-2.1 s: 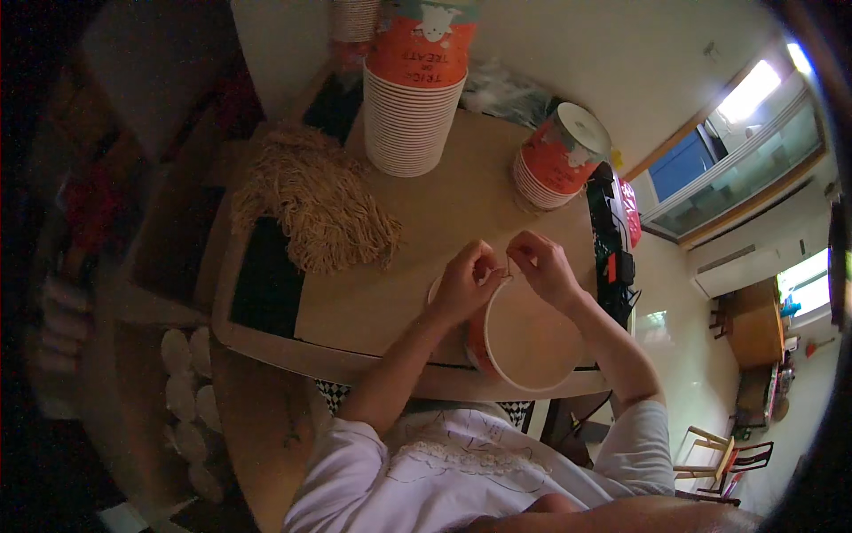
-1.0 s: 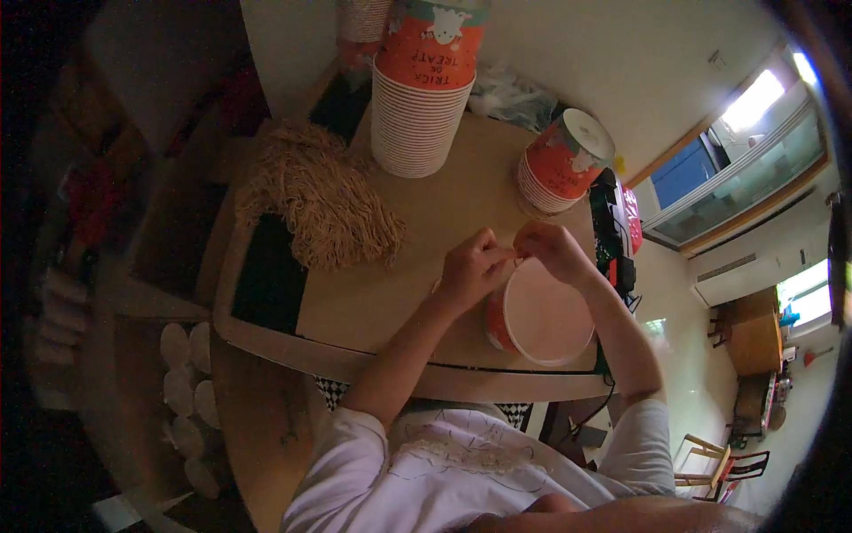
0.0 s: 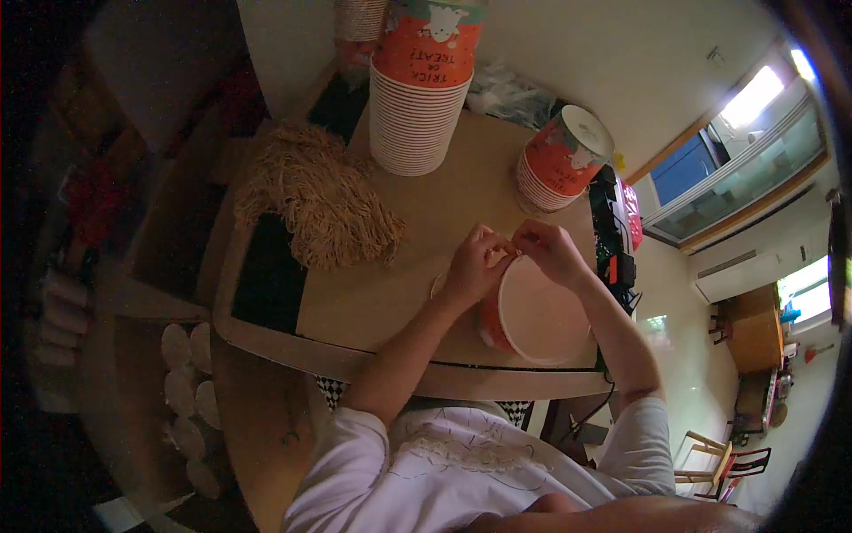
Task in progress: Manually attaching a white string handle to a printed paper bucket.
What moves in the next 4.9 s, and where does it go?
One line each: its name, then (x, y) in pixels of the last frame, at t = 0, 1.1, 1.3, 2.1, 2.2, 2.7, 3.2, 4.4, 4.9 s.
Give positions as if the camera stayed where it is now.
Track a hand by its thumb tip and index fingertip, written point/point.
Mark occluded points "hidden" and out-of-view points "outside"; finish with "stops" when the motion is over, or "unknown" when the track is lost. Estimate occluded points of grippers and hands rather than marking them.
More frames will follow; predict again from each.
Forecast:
white string handle: (514, 249) (502, 249) (507, 247) (504, 250) (505, 250) (504, 248) (497, 250) (511, 257) (498, 247)
left hand: (512, 262)/(511, 251) (491, 240)/(499, 246) (492, 239)/(502, 242) (497, 245)/(499, 239) (499, 246)/(501, 239) (496, 246)/(497, 240) (488, 244)/(488, 240) (506, 259)/(504, 253) (489, 240)/(488, 235)
right hand: (518, 242)/(520, 243) (516, 255)/(511, 244) (523, 257)/(511, 241) (512, 248)/(509, 248) (511, 248)/(511, 248) (506, 249)/(509, 246) (502, 255)/(510, 248) (514, 253)/(517, 242) (505, 248)/(511, 245)

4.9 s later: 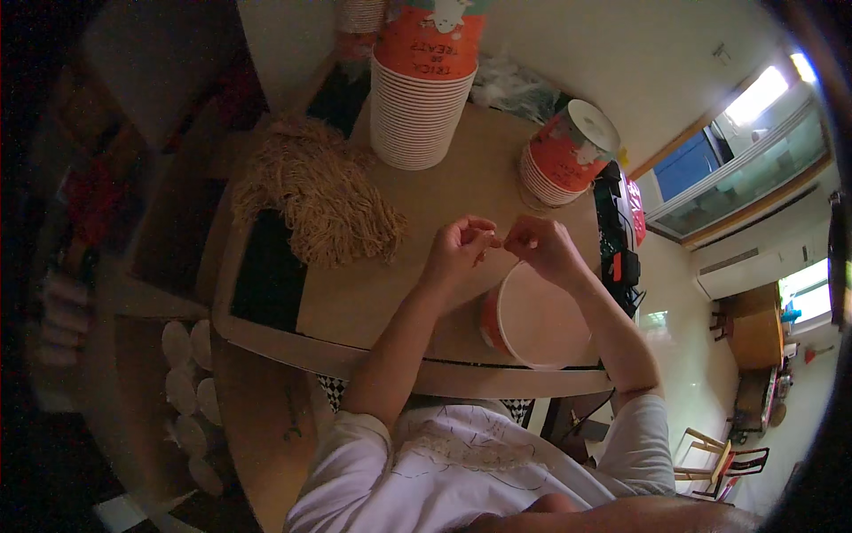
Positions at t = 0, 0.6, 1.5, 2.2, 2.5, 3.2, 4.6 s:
white string handle: (502, 244) (502, 240) (503, 234) (506, 239) (502, 238) (504, 236) (519, 247)
left hand: (493, 236)/(493, 231) (498, 239)/(496, 236) (496, 230)/(499, 235) (499, 238)/(498, 239) (500, 236)/(496, 237) (501, 231)/(497, 235) (509, 223)/(509, 221)
right hand: (510, 244)/(515, 241) (513, 245)/(519, 243) (516, 239)/(514, 239) (512, 241)/(518, 241) (513, 243)/(515, 241) (514, 241)/(510, 241) (527, 233)/(526, 244)

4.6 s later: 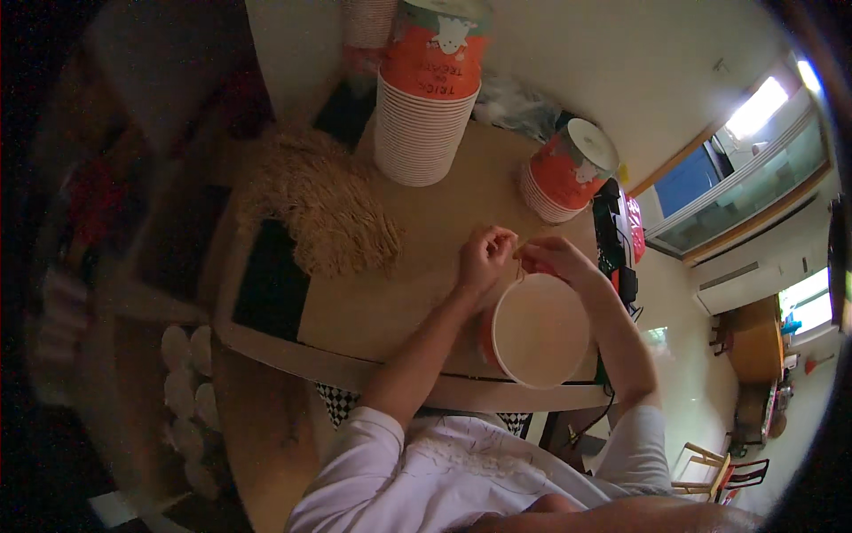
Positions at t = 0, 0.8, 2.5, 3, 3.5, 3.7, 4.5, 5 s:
orange printed paper bucket: (537, 330) (519, 342) (519, 350) (520, 347) (519, 346) (520, 344) (509, 347) (515, 352)
white string handle: (518, 264) (513, 267) (522, 279) (520, 275) (522, 273) (520, 268) (524, 280) (514, 288)
left hand: (508, 240)/(508, 238) (504, 253)/(505, 252) (515, 257)/(511, 257) (513, 256)/(509, 256) (516, 254)/(511, 255) (511, 251)/(507, 252) (500, 246)/(499, 240) (506, 291)/(498, 294)
right hand: (526, 250)/(525, 261) (527, 263)/(522, 267) (524, 276)/(529, 272) (525, 271)/(526, 264) (526, 265)/(527, 255) (527, 269)/(528, 261) (530, 270)/(531, 266) (527, 292)/(525, 284)

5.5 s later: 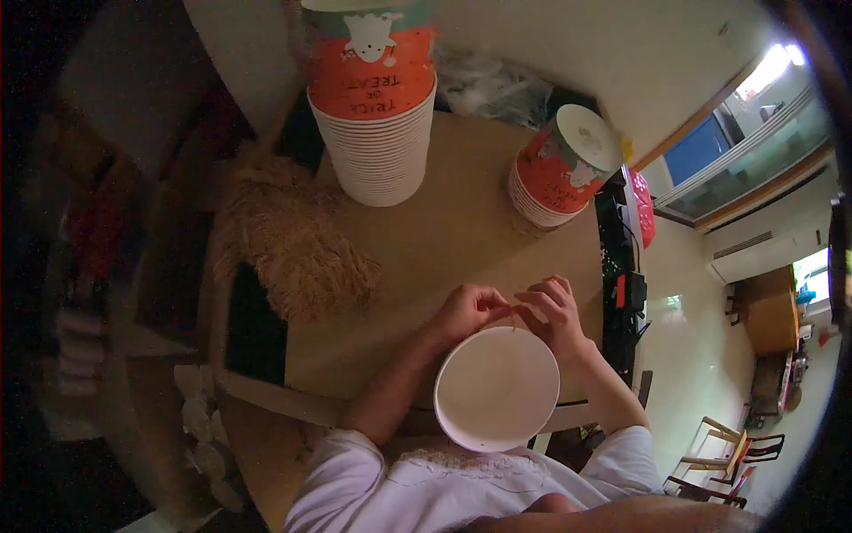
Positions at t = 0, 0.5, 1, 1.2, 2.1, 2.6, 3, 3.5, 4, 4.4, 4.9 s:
left hand: (509, 311)/(509, 310) (506, 314)/(504, 310) (494, 303)/(492, 302) (494, 301)/(492, 301) (495, 305)/(491, 303) (494, 315)/(490, 312) (492, 309)/(487, 308) (492, 287)/(490, 290) (509, 278)/(507, 281) (514, 288)/(510, 283) (499, 313)/(490, 298)
right hand: (523, 310)/(523, 301) (514, 322)/(517, 312) (520, 336)/(516, 328) (520, 335)/(516, 328) (517, 335)/(515, 328) (527, 333)/(523, 321) (518, 344)/(515, 334) (521, 345)/(525, 335) (524, 340)/(527, 335) (530, 330)/(534, 325) (514, 290)/(508, 301)

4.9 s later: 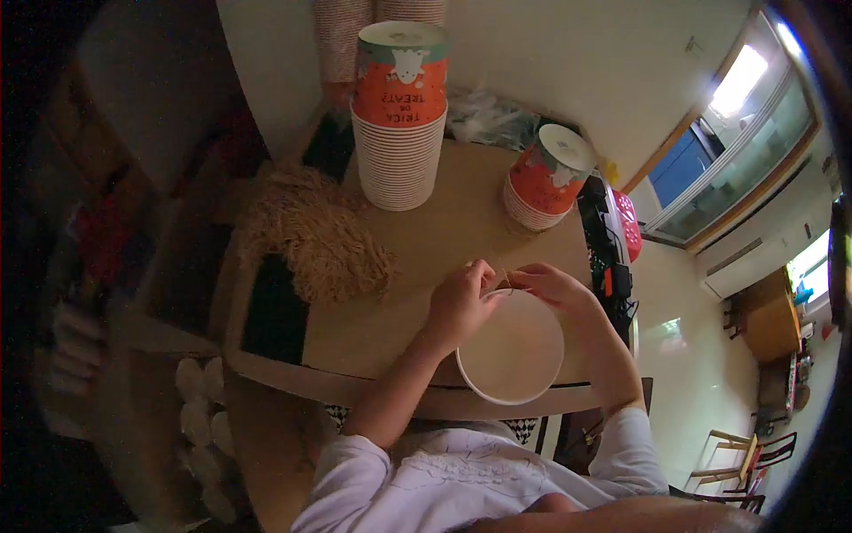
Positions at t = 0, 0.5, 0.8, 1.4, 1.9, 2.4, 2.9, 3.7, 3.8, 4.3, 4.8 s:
orange printed paper bucket: (510, 346) (511, 346) (512, 345) (514, 345) (513, 326) (504, 294) stops
white string handle: (506, 281) (508, 287) (508, 287) (510, 288) (509, 271) (529, 279) (522, 310) (530, 342) (526, 337) (523, 326) (545, 328)
left hand: (499, 288)/(490, 274) (494, 295)/(488, 291) (495, 293)/(489, 290) (496, 293)/(489, 291) (477, 272)/(469, 265) (512, 291)/(509, 286) (484, 322)/(488, 314) (521, 364)/(527, 351) (520, 362)/(525, 350) (515, 378)/(521, 369) (520, 407)/(524, 400)
right hand: (510, 275)/(506, 286) (512, 272)/(511, 282) (513, 275)/(510, 284) (519, 278)/(514, 281) (530, 284)/(539, 276) (541, 280)/(550, 268) (579, 312)/(582, 297) (525, 322)/(518, 331) (526, 326)/(520, 333) (547, 306)/(554, 297) (553, 291)/(547, 273)

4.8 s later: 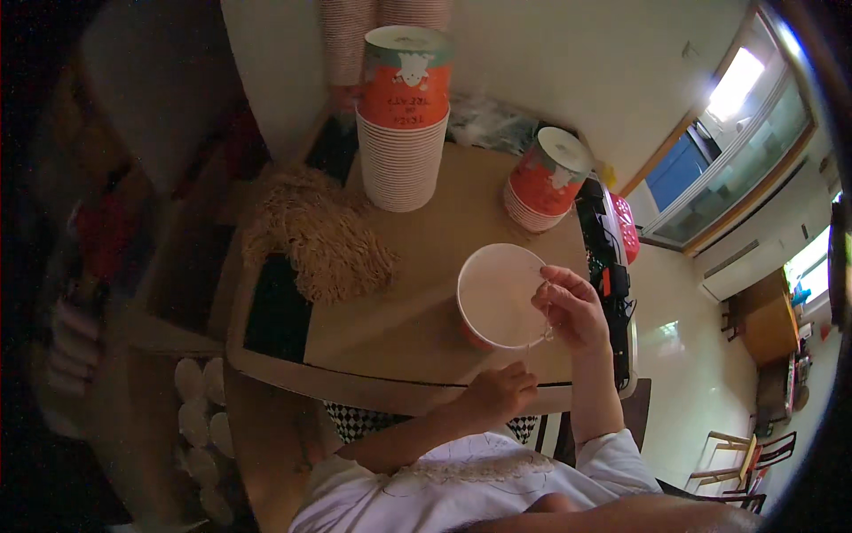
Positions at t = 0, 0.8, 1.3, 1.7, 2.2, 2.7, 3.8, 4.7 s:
white string handle: (546, 324) (521, 333) (515, 331) (513, 295) (517, 311) (521, 315) (522, 309) (528, 299)
left hand: (522, 403)/(525, 396) (505, 337)/(510, 333) (510, 328)/(500, 332) (508, 291)/(500, 296) (463, 251)/(476, 246) (465, 260)/(478, 254) (472, 266)/(476, 261) (479, 260)/(485, 259)
right hand: (554, 288)/(548, 270) (530, 352)/(537, 329) (514, 336)/(516, 330) (518, 305)/(518, 304) (490, 266)/(486, 267) (488, 264)/(482, 265) (488, 268)/(482, 274) (496, 256)/(492, 256)

